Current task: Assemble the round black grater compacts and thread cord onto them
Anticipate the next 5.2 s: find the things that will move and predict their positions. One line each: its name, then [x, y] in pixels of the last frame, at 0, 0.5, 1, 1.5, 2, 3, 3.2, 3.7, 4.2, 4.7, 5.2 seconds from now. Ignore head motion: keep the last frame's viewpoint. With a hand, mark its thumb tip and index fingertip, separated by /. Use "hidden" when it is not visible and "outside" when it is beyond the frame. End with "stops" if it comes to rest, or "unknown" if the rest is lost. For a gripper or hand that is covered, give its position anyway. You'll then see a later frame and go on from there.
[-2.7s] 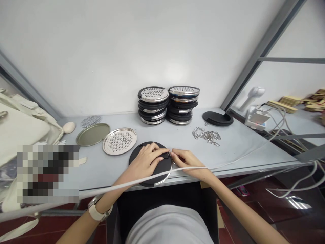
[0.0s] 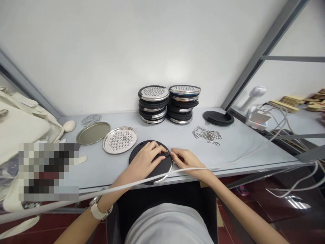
right hand: [170, 154]/[176, 163] [171, 154]/[175, 162] [171, 153]/[177, 161] [171, 153]/[176, 161] [172, 151]/[182, 158] [169, 152]/[170, 159] [168, 151]/[169, 158] [169, 152]/[176, 161] stops

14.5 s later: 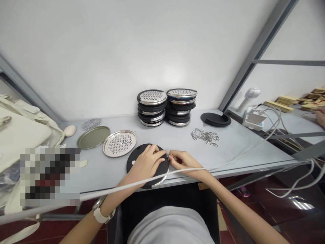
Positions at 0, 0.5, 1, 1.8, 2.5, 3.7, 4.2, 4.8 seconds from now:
right hand: [168, 157]/[176, 164] [169, 156]/[176, 162] [168, 156]/[171, 163] [169, 156]/[172, 164] [168, 157]/[177, 164] [169, 157]/[179, 163] [169, 157]/[179, 163] [171, 152]/[181, 158]

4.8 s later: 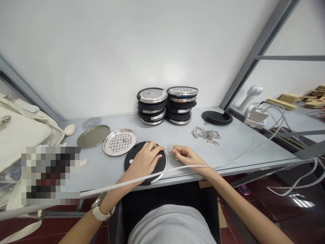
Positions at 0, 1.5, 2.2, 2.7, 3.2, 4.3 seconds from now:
right hand: [172, 151]/[181, 157] [170, 156]/[179, 162] stops

